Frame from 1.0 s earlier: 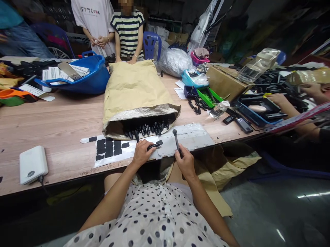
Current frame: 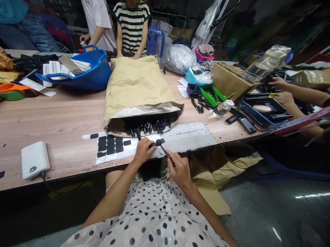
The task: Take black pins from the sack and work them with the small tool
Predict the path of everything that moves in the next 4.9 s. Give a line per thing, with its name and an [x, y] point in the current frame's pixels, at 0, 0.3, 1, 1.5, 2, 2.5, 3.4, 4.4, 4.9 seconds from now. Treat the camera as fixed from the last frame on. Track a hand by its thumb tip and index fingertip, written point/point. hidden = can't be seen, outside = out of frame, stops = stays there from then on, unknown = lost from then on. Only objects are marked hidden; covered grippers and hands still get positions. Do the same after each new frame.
small hammer: [165, 152] [164, 152] [176, 143] [176, 143] [176, 142] [175, 142] [169, 149] [171, 145] [173, 144]
black pin: [155, 144] [155, 144] [156, 146] [155, 169] hidden hidden hidden hidden hidden
black pin: [138, 133] [138, 133] [138, 133] [138, 133] [138, 133] [141, 136] [154, 144] [156, 144] [156, 146]
left hand: [155, 146]/[155, 144] [155, 146]/[156, 145] [157, 148]/[156, 147] [156, 172]/[156, 172] [148, 144]/[147, 147] [142, 139]/[140, 138] [153, 145]/[153, 144] [153, 146]/[154, 144] [156, 149]/[156, 147]
right hand: [169, 159]/[163, 149] [169, 159]/[163, 149] [180, 151]/[176, 144] [180, 151]/[176, 144] [179, 151]/[176, 144] [179, 151]/[176, 144] [172, 155]/[167, 148] [175, 153]/[170, 146] [176, 153]/[173, 146]

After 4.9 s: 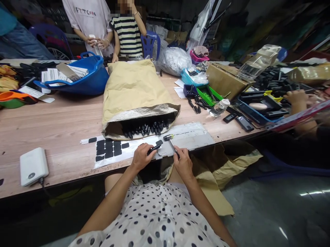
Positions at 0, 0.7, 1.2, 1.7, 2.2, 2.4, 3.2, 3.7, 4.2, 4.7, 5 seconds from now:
small hammer: [172, 145] [172, 145] [172, 145] [171, 145] [172, 145] [172, 146] [162, 151] [169, 150] [177, 145] stops
black pin: hidden hidden hidden [125, 135] [154, 145] [154, 145] [153, 145] [156, 145] [158, 152] hidden hidden
left hand: [155, 151]/[154, 149] [153, 177]/[154, 175] [126, 133]/[126, 134] [128, 137]/[125, 135] [152, 148]/[152, 145] [151, 147]/[152, 145] [151, 148]/[153, 145] [153, 149]/[155, 146] [157, 156]/[158, 153] [154, 173]/[155, 171] [147, 149]/[150, 150]
right hand: [175, 154]/[172, 147] [175, 154]/[172, 147] [175, 154]/[172, 147] [175, 154]/[172, 147] [174, 153]/[171, 146] [174, 154]/[171, 147] [166, 159]/[161, 152] [172, 157]/[167, 151] [181, 153]/[177, 147] stops

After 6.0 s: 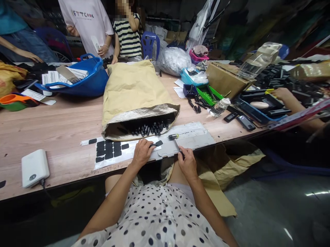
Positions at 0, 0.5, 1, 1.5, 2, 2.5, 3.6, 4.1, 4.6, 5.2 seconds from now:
small hammer: [177, 145] [176, 146] [163, 152] [159, 155] [176, 147] [175, 146] [175, 145] [175, 145] [175, 145] [167, 149]
black pin: [155, 145] [154, 145] [153, 146] [153, 146] [153, 146] [162, 172] hidden hidden hidden hidden
black pin: hidden hidden hidden hidden hidden hidden hidden [134, 133] [156, 145] [155, 144]
left hand: [154, 147]/[154, 145] [151, 147]/[152, 146] [152, 148]/[153, 146] [151, 148]/[153, 147] [152, 148]/[152, 147] [161, 174]/[162, 173] [128, 130]/[126, 133] [134, 135]/[136, 129] [153, 147]/[156, 141] [153, 146]/[153, 144]
right hand: [180, 153]/[177, 147] [176, 154]/[174, 147] [166, 160]/[162, 153] [162, 163]/[157, 155] [178, 155]/[175, 148] [178, 154]/[174, 147] [177, 155]/[174, 147] [178, 155]/[175, 147] [177, 155]/[174, 147] [170, 159]/[166, 150]

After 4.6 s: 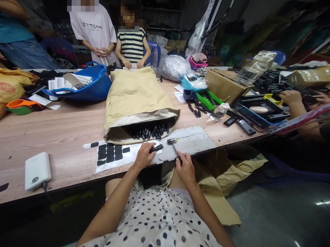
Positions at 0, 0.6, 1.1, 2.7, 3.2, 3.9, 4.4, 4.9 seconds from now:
small hammer: [175, 149] [168, 153] [163, 155] [178, 148] stops
black pin: hidden hidden hidden hidden hidden hidden [146, 143] [154, 147]
right hand: [178, 159]/[175, 151] [171, 163]/[167, 154] [166, 164]/[161, 155] [179, 159]/[177, 150] stops

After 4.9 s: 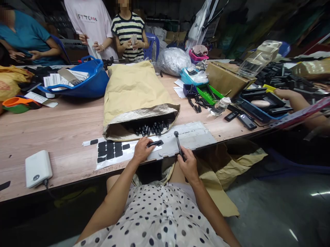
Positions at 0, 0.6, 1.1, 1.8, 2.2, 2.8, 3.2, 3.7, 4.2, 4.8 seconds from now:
small hammer: [179, 145] [164, 152] [161, 153] [175, 144] [174, 144] [175, 144] [175, 144] [174, 144] [174, 144] [169, 149]
black pin: [154, 143] [154, 143] [155, 143] [155, 142] [161, 174] hidden hidden hidden hidden hidden
black pin: hidden hidden hidden hidden hidden hidden hidden [135, 131] [151, 144] [154, 144]
left hand: [153, 145]/[153, 144] [153, 145]/[155, 144] [153, 146]/[154, 145] [154, 144]/[155, 144] [159, 174]/[160, 175] [156, 154]/[157, 157] [136, 128]/[136, 131] [133, 133]/[134, 132] [151, 147]/[151, 143] [152, 146]/[154, 144]
right hand: [179, 154]/[177, 145] [168, 161]/[162, 151] [164, 162]/[159, 152] [176, 154]/[174, 146] [176, 154]/[174, 146] [177, 154]/[174, 146] [176, 154]/[174, 146] [176, 154]/[174, 146] [176, 154]/[174, 146] [172, 158]/[167, 148]

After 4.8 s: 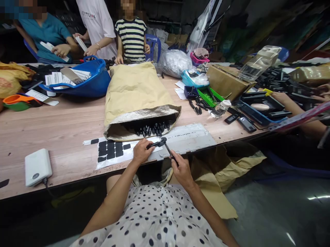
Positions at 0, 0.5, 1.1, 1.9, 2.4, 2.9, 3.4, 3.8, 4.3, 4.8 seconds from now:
small hammer: [169, 150] [167, 150] [177, 142] [178, 142] [178, 142] [177, 141] [178, 142] [169, 150] [166, 153] [167, 150]
black pin: hidden hidden hidden hidden hidden [133, 134] [156, 144] stops
left hand: [153, 146]/[154, 144] [153, 147]/[154, 144] [154, 147]/[154, 145] [154, 174]/[155, 172] [138, 132]/[139, 134] [136, 135]/[135, 134] [153, 148]/[154, 145] stops
right hand: [173, 159]/[168, 149] [170, 159]/[164, 149] [182, 153]/[177, 145] [182, 152]/[178, 144] [181, 152]/[178, 144] [181, 152]/[177, 144] [181, 151]/[179, 144] [173, 158]/[169, 149] [169, 161]/[163, 152] [171, 158]/[166, 150]

